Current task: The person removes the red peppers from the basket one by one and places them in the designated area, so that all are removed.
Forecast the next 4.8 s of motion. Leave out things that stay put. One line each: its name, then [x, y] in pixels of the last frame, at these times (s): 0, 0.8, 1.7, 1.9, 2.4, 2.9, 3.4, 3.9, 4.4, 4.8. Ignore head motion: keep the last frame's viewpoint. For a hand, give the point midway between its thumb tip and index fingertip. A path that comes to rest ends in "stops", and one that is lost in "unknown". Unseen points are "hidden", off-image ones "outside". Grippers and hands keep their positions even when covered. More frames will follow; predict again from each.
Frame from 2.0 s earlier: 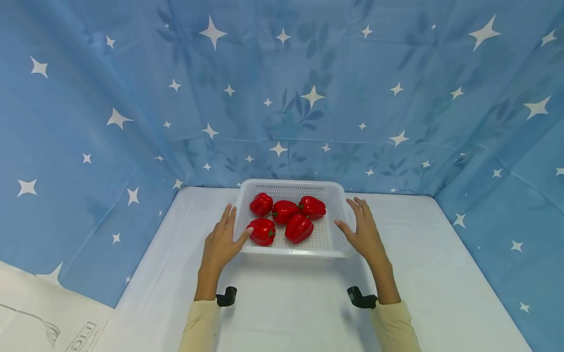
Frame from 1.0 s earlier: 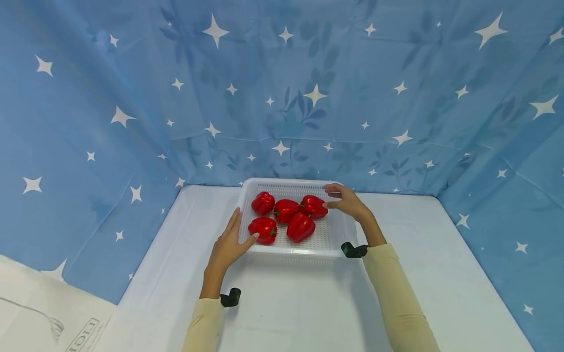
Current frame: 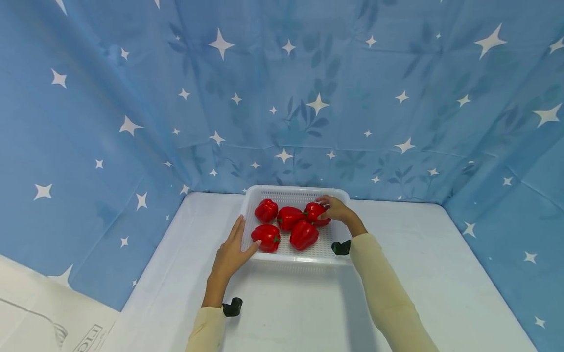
red bell pepper: [317, 214] [317, 213] [316, 213] [316, 212] [317, 213] [318, 208] [326, 197] [349, 192] [365, 200] [374, 211]
right hand: [321, 210] [320, 213] [320, 214] [320, 214] [322, 213] [323, 205] [334, 196] [357, 193] [374, 202] [383, 212]

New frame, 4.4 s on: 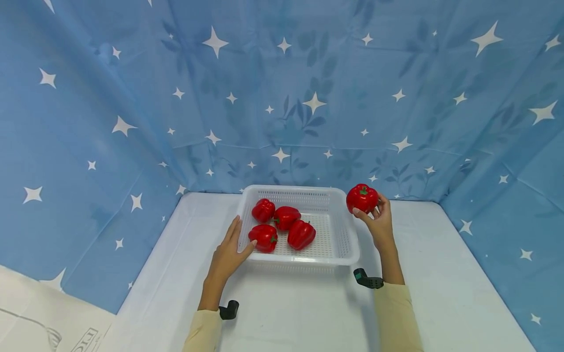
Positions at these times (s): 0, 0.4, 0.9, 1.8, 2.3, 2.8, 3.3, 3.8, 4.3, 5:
red bell pepper: [362, 199] [371, 210] [375, 225] stops
right hand: [371, 201] [380, 211] [384, 229] [383, 229] [384, 228] [383, 227] [383, 228] [384, 228] [390, 229] [402, 215]

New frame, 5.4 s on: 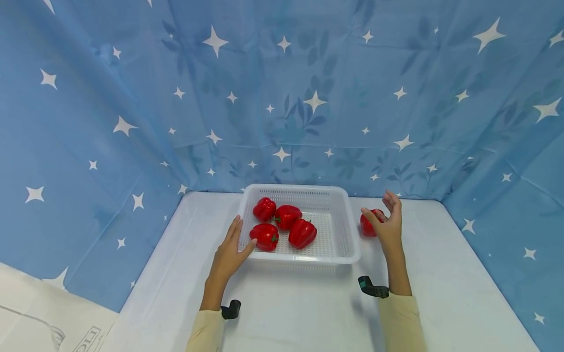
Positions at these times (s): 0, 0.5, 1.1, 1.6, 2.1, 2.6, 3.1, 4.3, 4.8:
red bell pepper: [302, 234] [302, 234] [302, 234] [302, 234] [302, 233] [303, 233] [302, 233] [304, 226] [309, 217]
right hand: [382, 200] [345, 197] [318, 215] [312, 222] [308, 226] [306, 228] [306, 230] [307, 221] [312, 212]

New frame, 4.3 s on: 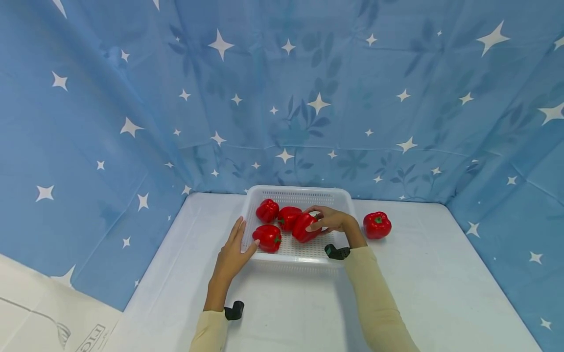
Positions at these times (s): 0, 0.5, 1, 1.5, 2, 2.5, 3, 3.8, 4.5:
red bell pepper: [307, 227] [312, 218] [320, 209] [326, 205] [338, 201] [367, 190] [396, 193] [414, 219] [409, 224]
right hand: [310, 223] [315, 213] [325, 204] [332, 200] [344, 197] [376, 186] [408, 190] [425, 218] [421, 223]

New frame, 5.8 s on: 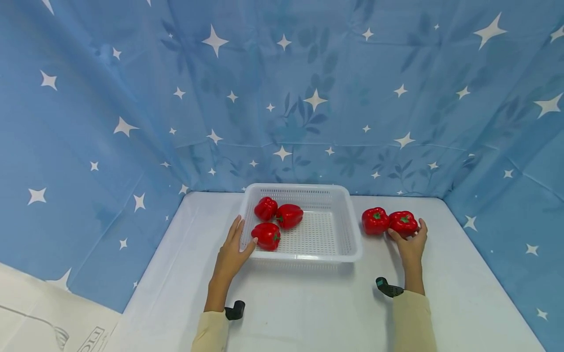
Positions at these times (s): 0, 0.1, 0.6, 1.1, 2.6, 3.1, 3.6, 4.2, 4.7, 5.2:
right hand: [413, 225] [413, 225] [413, 226] [414, 227] [391, 183] [350, 181] [321, 192] [301, 204] [297, 210] [293, 214]

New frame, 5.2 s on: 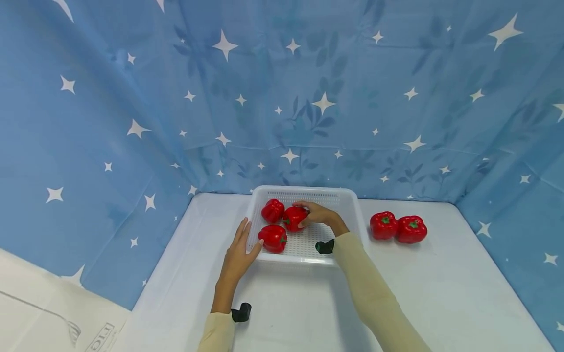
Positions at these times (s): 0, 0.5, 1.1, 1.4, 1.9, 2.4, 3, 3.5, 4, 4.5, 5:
red bell pepper: [296, 219] [296, 219] [296, 219] [296, 220] [299, 220] [301, 219] [304, 216] [307, 210] [313, 202] [323, 194] [344, 195]
right hand: [299, 217] [299, 217] [298, 218] [298, 219] [301, 219] [303, 217] [307, 214] [309, 207] [318, 199] [330, 191] [353, 193]

